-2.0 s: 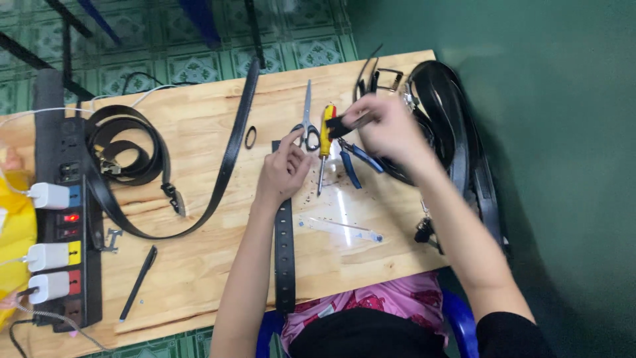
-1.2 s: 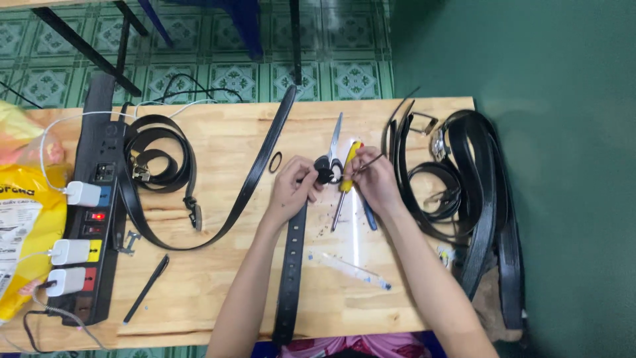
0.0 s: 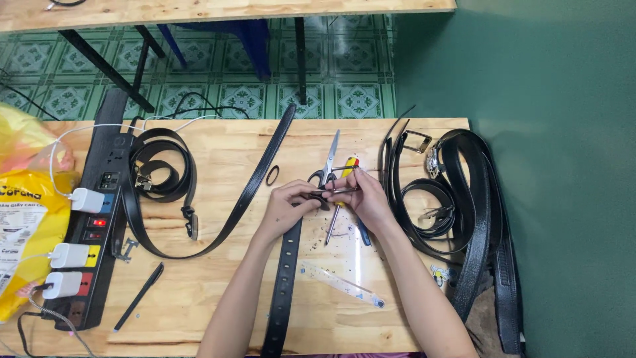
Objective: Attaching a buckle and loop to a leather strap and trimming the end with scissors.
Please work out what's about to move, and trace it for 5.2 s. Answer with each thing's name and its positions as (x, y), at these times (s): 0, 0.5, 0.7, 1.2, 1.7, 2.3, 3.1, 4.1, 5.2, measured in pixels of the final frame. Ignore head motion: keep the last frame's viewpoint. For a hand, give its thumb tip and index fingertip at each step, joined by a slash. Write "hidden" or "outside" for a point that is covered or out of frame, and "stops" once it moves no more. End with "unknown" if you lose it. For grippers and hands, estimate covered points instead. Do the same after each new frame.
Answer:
metal buckle with short black leather tab: (334, 187) (333, 190) (334, 192) (334, 192) (335, 187) (334, 191) (330, 190) (324, 202) (323, 199)
right hand: (357, 169)/(351, 186) (353, 171)/(347, 188) (351, 171)/(345, 188) (355, 170)/(348, 186) (327, 199)/(350, 188) (334, 191)/(349, 192) (343, 180)/(331, 184) (329, 200)/(323, 197) (323, 210)/(331, 200)

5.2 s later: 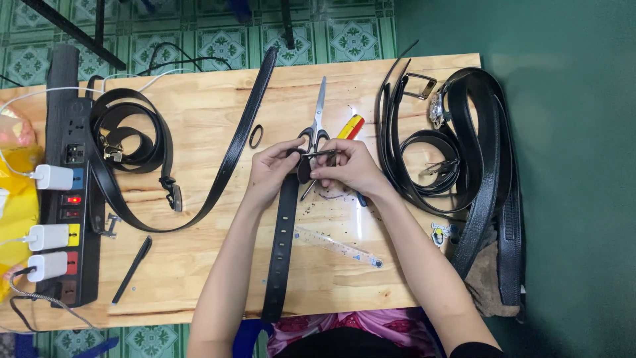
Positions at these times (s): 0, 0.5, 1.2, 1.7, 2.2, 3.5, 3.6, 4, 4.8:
metal buckle with short black leather tab: (311, 162) (310, 150) (313, 151) (355, 127) stops
black-handled scissors: (318, 118) (318, 118) (318, 118) (318, 118) (316, 119) (329, 133) (330, 132) (330, 133) (336, 133)
left hand: (299, 154)/(302, 140) (303, 156)/(295, 132) (297, 151)/(298, 141) (292, 148)/(291, 144) (316, 161)/(326, 149) (315, 166)/(316, 162) (315, 167)/(315, 161) (309, 168)/(315, 162) (311, 167)/(319, 154)
right hand: (311, 175)/(319, 163) (314, 166)/(322, 156) (313, 167)/(318, 146) (343, 131)/(353, 116) (347, 127)/(356, 113) stops

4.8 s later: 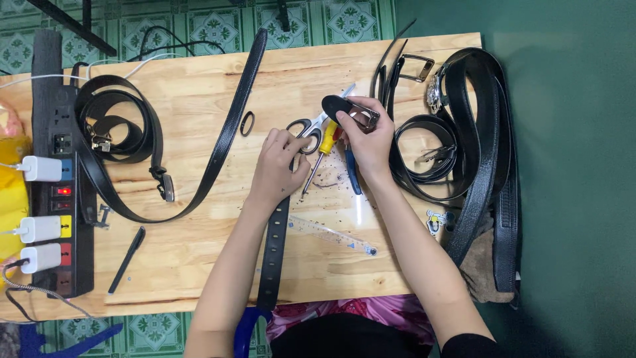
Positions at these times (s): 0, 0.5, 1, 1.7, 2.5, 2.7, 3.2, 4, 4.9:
metal buckle with short black leather tab: (349, 111) (349, 112) (350, 111) (323, 140) (319, 144) (320, 145) (319, 154) (320, 150) (321, 145)
left hand: (302, 155)/(311, 142) (305, 155)/(309, 151) (306, 154)/(313, 155) (295, 150)/(289, 144) (300, 153)/(294, 145) (299, 156)/(295, 146) (302, 160)/(300, 153) (296, 154)/(291, 154) (297, 148)/(295, 145)
right hand: (341, 114)/(349, 98) (339, 114)/(349, 98) (341, 114)/(350, 99) (324, 141)/(315, 124) (323, 142)/(310, 130) (324, 143)/(309, 132) (320, 147)/(305, 141) (303, 169)/(305, 150) (299, 154)/(301, 144)

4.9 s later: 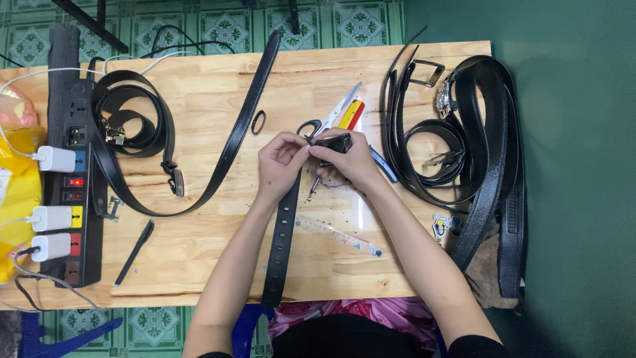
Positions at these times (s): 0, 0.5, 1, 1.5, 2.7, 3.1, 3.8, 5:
metal buckle with short black leather tab: (332, 144) (344, 136) (343, 136) (326, 146) (320, 148) (320, 149) (314, 151) (314, 153)
tiny metal screw: hidden (305, 167) (308, 149) hidden hidden hidden hidden hidden
left hand: (308, 146)/(306, 142) (305, 170)/(303, 160) (308, 153)/(310, 152) (307, 145)/(306, 140) (307, 150)/(303, 138) (307, 148)/(305, 140) (305, 150)/(302, 143) (302, 147)/(297, 138)
right hand: (310, 152)/(313, 142) (322, 134)/(327, 125) (322, 135)/(324, 127) (310, 150)/(312, 139) (305, 156)/(305, 142) (304, 156)/(304, 144) (303, 156)/(300, 147) (298, 156)/(299, 147)

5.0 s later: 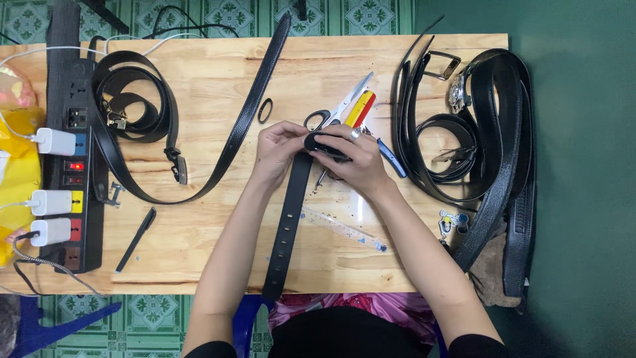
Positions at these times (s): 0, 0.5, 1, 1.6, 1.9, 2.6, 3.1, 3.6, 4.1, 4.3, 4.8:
metal buckle with short black leather tab: (324, 145) (324, 145) (326, 142) (324, 143) (310, 142) (286, 139) (247, 145) (251, 142) (245, 140) (243, 139) (223, 137)
left hand: (310, 138)/(306, 129) (311, 139)/(306, 130) (310, 139)/(307, 131) (312, 141)/(309, 131) (301, 130)/(301, 124) (282, 119)/(283, 110) (235, 122)/(232, 112) (240, 120)/(239, 108) (233, 118)/(233, 106) (230, 117)/(229, 103) (206, 120)/(200, 104)
right hand: (310, 148)/(311, 139) (309, 150)/(310, 140) (315, 146)/(316, 137) (311, 149)/(312, 138) (315, 158)/(317, 131) (334, 137)/(326, 140) (316, 145)/(313, 142) (285, 169)/(286, 152) (286, 172)/(284, 157) (284, 177)/(277, 165) (268, 183)/(264, 171)

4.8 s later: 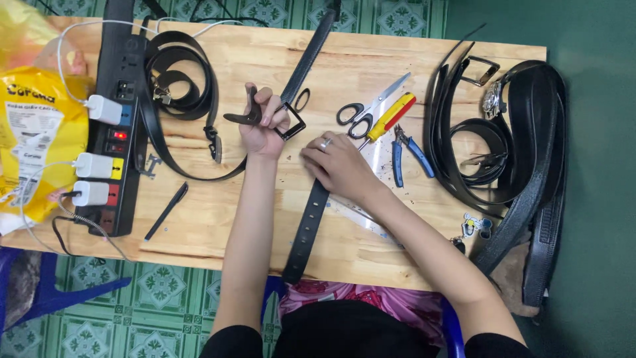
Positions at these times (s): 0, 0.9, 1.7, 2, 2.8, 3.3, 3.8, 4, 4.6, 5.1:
metal buckle with short black leather tab: (264, 117) (266, 119) (320, 132) (330, 143) (340, 151) (342, 149) (347, 143) (347, 143) (351, 148) (355, 146)
tiny metal screw: (289, 157) hidden hidden (352, 135) hidden hidden hidden hidden hidden hidden
left hand: (251, 100)/(248, 83) (256, 98)/(259, 80) (329, 118)/(333, 105) (342, 131)/(347, 122) (352, 144)/(355, 131) (350, 141)/(352, 128) (351, 131)/(350, 121) (351, 132)/(349, 121) (357, 136)/(355, 122) (359, 135)/(358, 127)
right hand: (304, 165)/(301, 154) (301, 163)/(297, 164) (370, 128)/(369, 118) (357, 138)/(358, 131) (353, 142)/(353, 139) (354, 140)/(356, 137) (359, 134)/(357, 131) (359, 134)/(356, 131) (356, 139)/(358, 139) (361, 137)/(359, 138)

